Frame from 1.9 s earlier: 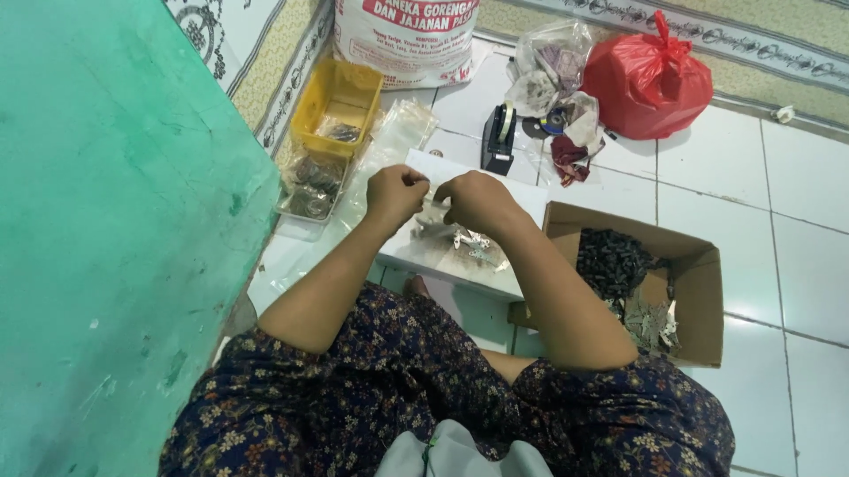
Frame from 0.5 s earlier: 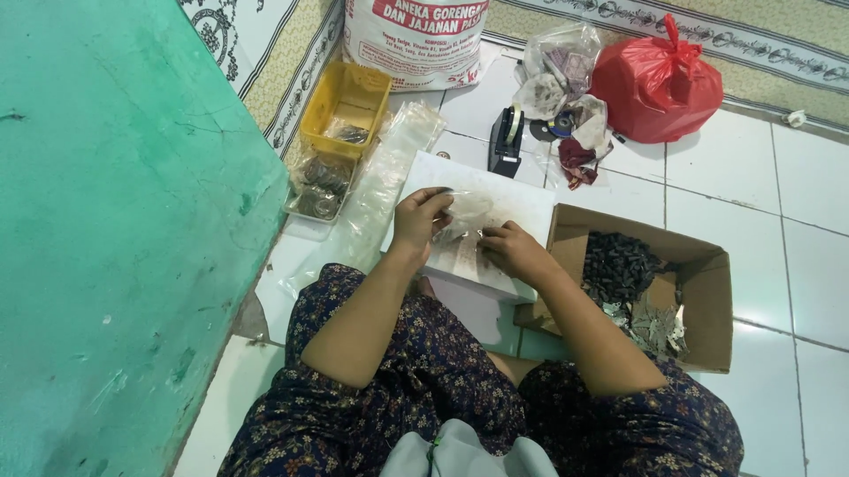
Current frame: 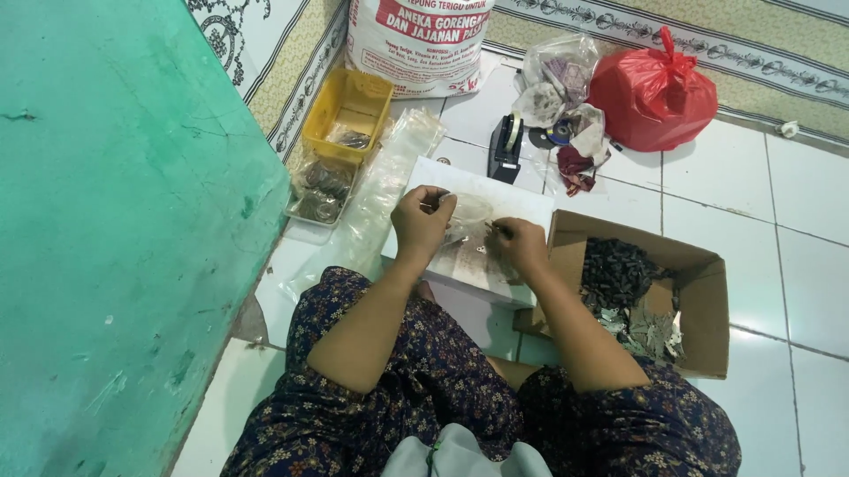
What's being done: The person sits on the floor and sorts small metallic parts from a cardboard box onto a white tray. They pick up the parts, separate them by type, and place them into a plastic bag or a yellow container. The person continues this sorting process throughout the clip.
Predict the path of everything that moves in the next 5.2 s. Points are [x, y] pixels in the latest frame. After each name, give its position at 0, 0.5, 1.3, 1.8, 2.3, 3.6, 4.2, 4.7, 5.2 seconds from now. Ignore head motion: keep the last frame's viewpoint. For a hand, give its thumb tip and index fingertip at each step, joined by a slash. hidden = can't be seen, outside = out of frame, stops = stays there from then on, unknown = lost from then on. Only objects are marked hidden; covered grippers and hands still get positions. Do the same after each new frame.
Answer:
small clear plastic bag of metal parts: [463, 221] [459, 219] [454, 227] [451, 228] [452, 231] [474, 241] [452, 227] [454, 223] [470, 215]
small bunch of flat silver metal parts: [488, 232] [476, 186] [458, 188] [456, 193] [452, 205] hidden hidden hidden hidden
few flat silver metal parts: hidden [505, 262] [505, 262] [505, 262] [505, 262] [505, 262] [505, 262] [505, 262] [482, 228]
left hand: [453, 200]/[448, 199] [454, 193]/[449, 193] [451, 196]/[450, 194] [450, 197]/[449, 193] [450, 199]/[448, 191] [461, 218]/[465, 203] [443, 198]/[444, 185] [441, 198]/[440, 187] [473, 195]/[470, 183]
right hand: [500, 237]/[496, 225] [486, 194]/[479, 169] [460, 208]/[454, 189] [470, 194]/[465, 157] [470, 223]/[452, 197] [460, 331]/[459, 325] [466, 334]/[464, 316] [496, 251]/[497, 227] [476, 245]/[486, 235]

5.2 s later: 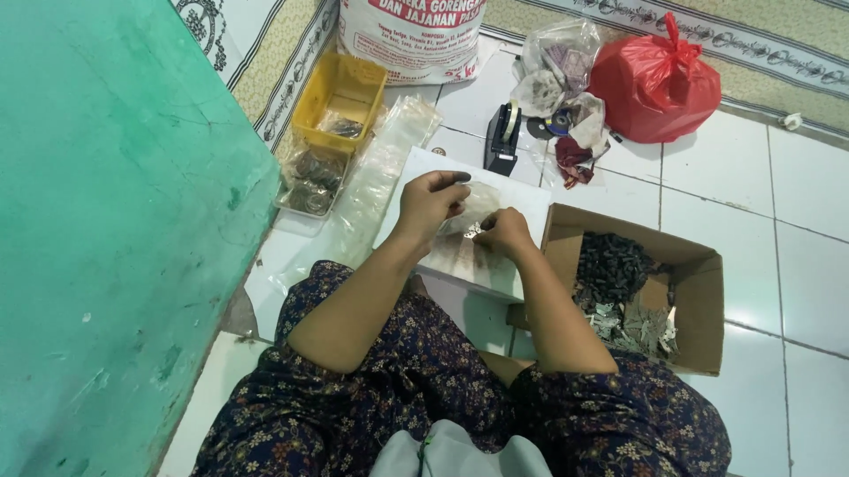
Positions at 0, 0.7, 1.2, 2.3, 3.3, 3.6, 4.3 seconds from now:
small clear plastic bag of metal parts: [467, 212] [457, 211] [458, 212] [491, 222] [483, 229] [482, 229] [472, 224]
few flat silver metal parts: [478, 233] [483, 238] [521, 205] hidden hidden hidden hidden
left hand: [470, 191]/[468, 178] [453, 187]/[449, 175] [452, 188]/[447, 175] [468, 192]/[467, 188] [484, 206]/[464, 171] [473, 266]/[461, 242] [482, 186]/[458, 175]
right hand: [473, 240]/[483, 230] [474, 238]/[477, 227] [499, 217]/[502, 204] [520, 199]/[520, 184] [515, 187]/[519, 159] [519, 176]/[530, 144] [495, 183]/[504, 166]

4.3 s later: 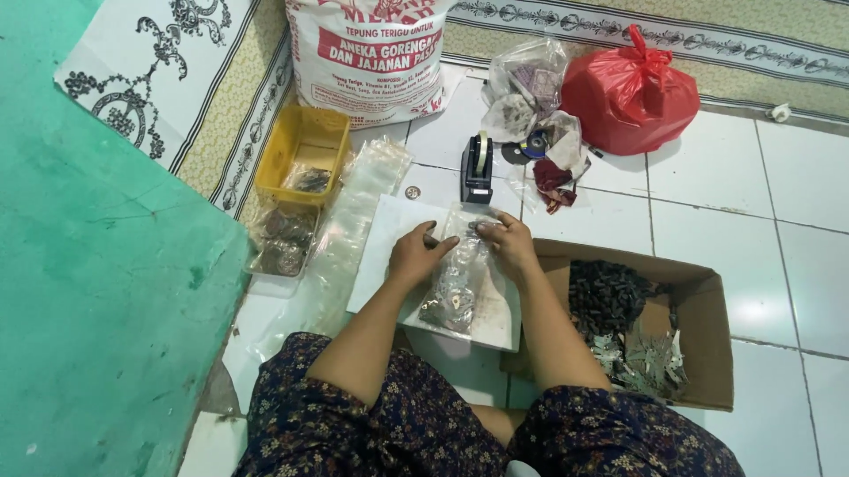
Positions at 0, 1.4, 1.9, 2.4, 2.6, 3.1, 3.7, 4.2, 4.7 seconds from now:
small clear plastic bag of metal parts: [454, 276] [453, 286] [451, 295] [452, 293] [447, 297] stops
left hand: [457, 238]/[433, 225] [451, 258]/[444, 231] [435, 267]/[443, 266] [450, 301]/[451, 270] [436, 314]/[445, 269] [448, 316]/[446, 269] [444, 288]/[443, 271] stops
right hand: [472, 229]/[481, 208] [468, 263]/[477, 233] [481, 273]/[478, 265] [461, 293]/[454, 267] [442, 315]/[451, 273] [440, 317]/[451, 277] [495, 193]/[499, 188] [481, 182]/[499, 186] [481, 199]/[494, 199]

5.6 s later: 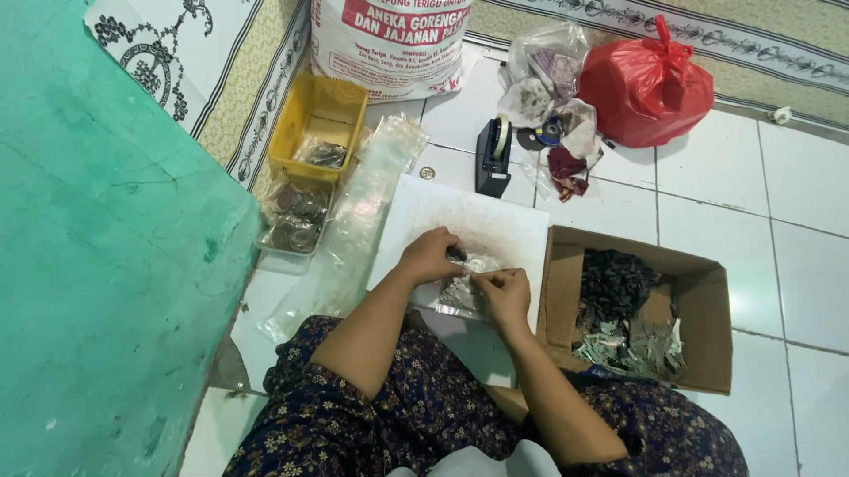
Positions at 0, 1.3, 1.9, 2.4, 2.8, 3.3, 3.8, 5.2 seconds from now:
small clear plastic bag of metal parts: [463, 288] [474, 257] [478, 270] [475, 265] [468, 258] [410, 199] [320, 142] [325, 141]
left hand: [465, 275]/[463, 258] [458, 255]/[472, 235] [462, 259]/[455, 249] [472, 253]/[460, 245] [466, 271]/[454, 243] [396, 202]/[380, 190] [309, 145]/[288, 135] [412, 199]/[416, 187]
right hand: [473, 276]/[480, 277] [499, 273]/[503, 265] [480, 276]/[492, 264] [489, 274]/[497, 249] [486, 259]/[489, 251] [423, 207]/[428, 199] [341, 148]/[348, 146] [435, 214]/[429, 202]

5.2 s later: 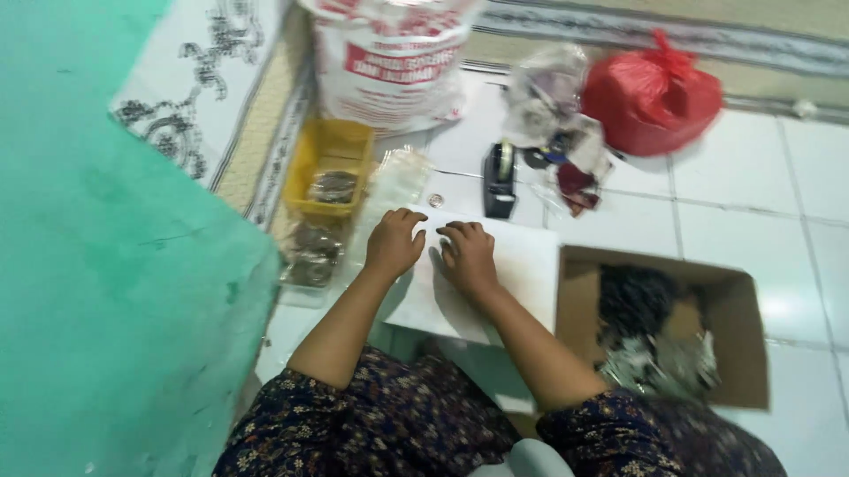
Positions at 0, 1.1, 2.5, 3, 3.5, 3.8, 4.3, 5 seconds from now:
handful of flat silver metal plates: hidden hidden [664, 338] [661, 322] [670, 325] [681, 325] [672, 327] [658, 318]
left hand: [420, 232]/[424, 220] [664, 356]/[688, 336] [667, 353]/[662, 339] [677, 329]/[661, 323] [688, 338]/[668, 327] [701, 342]/[665, 325] [702, 326]/[677, 313] [682, 321]/[660, 304]
right hand: [444, 245]/[438, 233] [676, 362]/[677, 328] [694, 358]/[686, 360] [693, 336]/[698, 335] [694, 339]/[700, 335] [712, 335]/[721, 335] [704, 333]/[711, 326] [695, 327]/[701, 326]

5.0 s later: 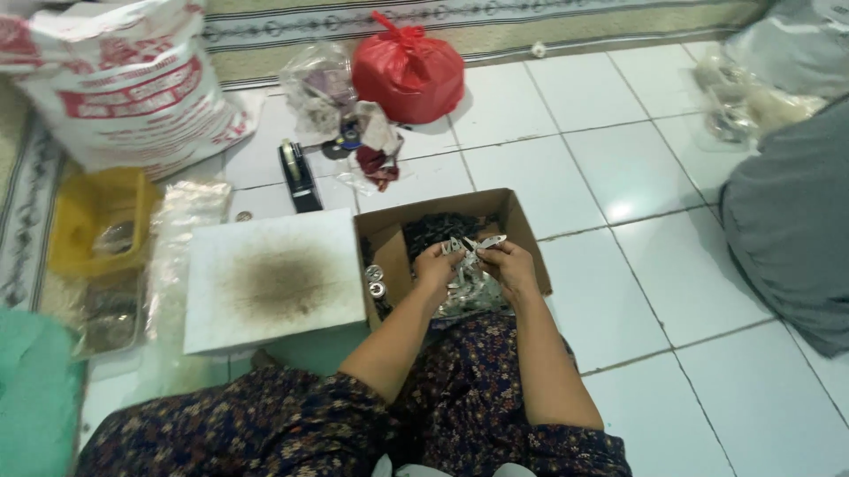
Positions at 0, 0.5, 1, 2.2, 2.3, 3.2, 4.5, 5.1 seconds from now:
handful of flat silver metal plates: [470, 256] [295, 285] [269, 296] [278, 289] stops
handful of flat silver metal plates: hidden hidden hidden hidden hidden [478, 278] [486, 263] [465, 258]
left hand: [468, 250]/[456, 243] [283, 285]/[279, 271] [248, 275]/[244, 263] [467, 294]/[479, 265] [470, 286]/[484, 265] [470, 287]/[473, 277] [488, 262]/[478, 260] [469, 254]/[459, 246]
right hand: [474, 251]/[481, 249] [307, 282]/[313, 273] [277, 285]/[291, 271] [487, 286]/[485, 270] [490, 285]/[487, 272] [486, 306]/[488, 295] [492, 257]/[498, 250] [466, 250]/[472, 243]

